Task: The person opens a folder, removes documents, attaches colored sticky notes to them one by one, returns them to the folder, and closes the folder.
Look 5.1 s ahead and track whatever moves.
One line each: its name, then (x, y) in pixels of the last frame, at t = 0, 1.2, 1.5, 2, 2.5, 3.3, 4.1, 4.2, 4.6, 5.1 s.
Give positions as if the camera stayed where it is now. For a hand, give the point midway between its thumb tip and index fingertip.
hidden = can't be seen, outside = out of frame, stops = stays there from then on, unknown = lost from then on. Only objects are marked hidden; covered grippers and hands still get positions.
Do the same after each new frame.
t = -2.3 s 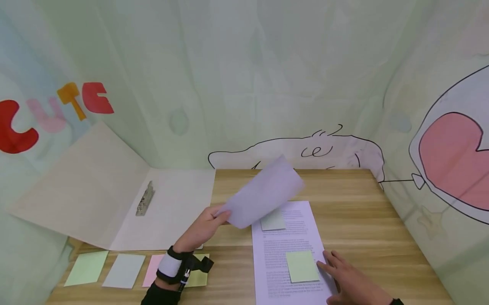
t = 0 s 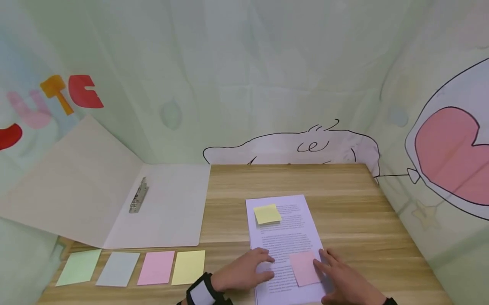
stapled printed document with sticky notes: (287, 246) (286, 246) (290, 245) (290, 246) (286, 244) (290, 229) (291, 223) (292, 223) stops
left hand: (264, 267) (246, 231) (257, 233) (265, 245) (259, 233) (259, 229) (169, 217) (155, 219) (107, 234) (83, 231)
right hand: (305, 280) (302, 281) (301, 277) (303, 266) (310, 263) (311, 252) (313, 247) (313, 247) (315, 246) (317, 245)

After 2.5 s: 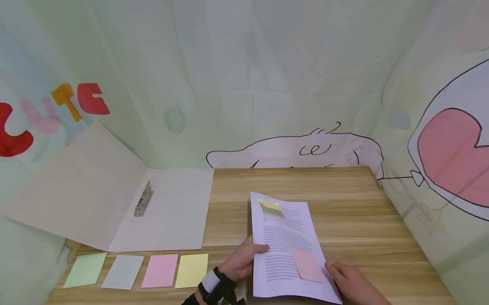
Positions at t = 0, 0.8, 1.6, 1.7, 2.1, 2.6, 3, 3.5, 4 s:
stapled printed document with sticky notes: (289, 247) (293, 232) (294, 226) (295, 226) (296, 224) stops
beige folder with metal clip: (130, 206) (130, 206) (130, 206) (130, 206) (130, 206) (130, 206) (134, 206) (149, 206) (165, 205)
left hand: (262, 236) (261, 232) (173, 220) (159, 222) (112, 236) (90, 233) (93, 232) (112, 233) (131, 230)
right hand: (313, 267) (314, 255) (316, 250) (316, 250) (318, 249) (320, 248) stops

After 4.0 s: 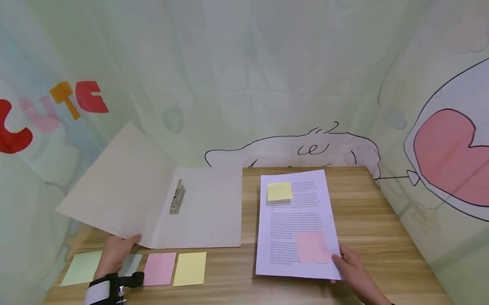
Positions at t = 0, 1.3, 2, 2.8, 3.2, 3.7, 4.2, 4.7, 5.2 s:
stapled printed document with sticky notes: (296, 224) (300, 219) (286, 212) (281, 208) stops
beige folder with metal clip: (164, 204) (220, 207) (229, 208) (234, 208) (235, 208) (231, 207) (231, 207) (231, 207) (226, 203)
left hand: (130, 229) (193, 230) (209, 235) (215, 235) (218, 238) (231, 255) (255, 209) (241, 184) (238, 182)
right hand: (320, 246) (321, 242) (306, 229) (302, 224) (299, 226) (302, 226) (287, 234) (286, 243) (286, 241)

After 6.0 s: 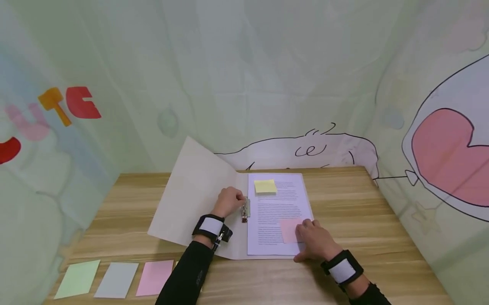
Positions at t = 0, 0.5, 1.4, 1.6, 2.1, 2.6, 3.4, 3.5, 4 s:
left hand: (236, 201) (233, 210) (233, 219) (234, 219) (234, 220) (235, 218) (240, 261) (231, 265) (203, 256)

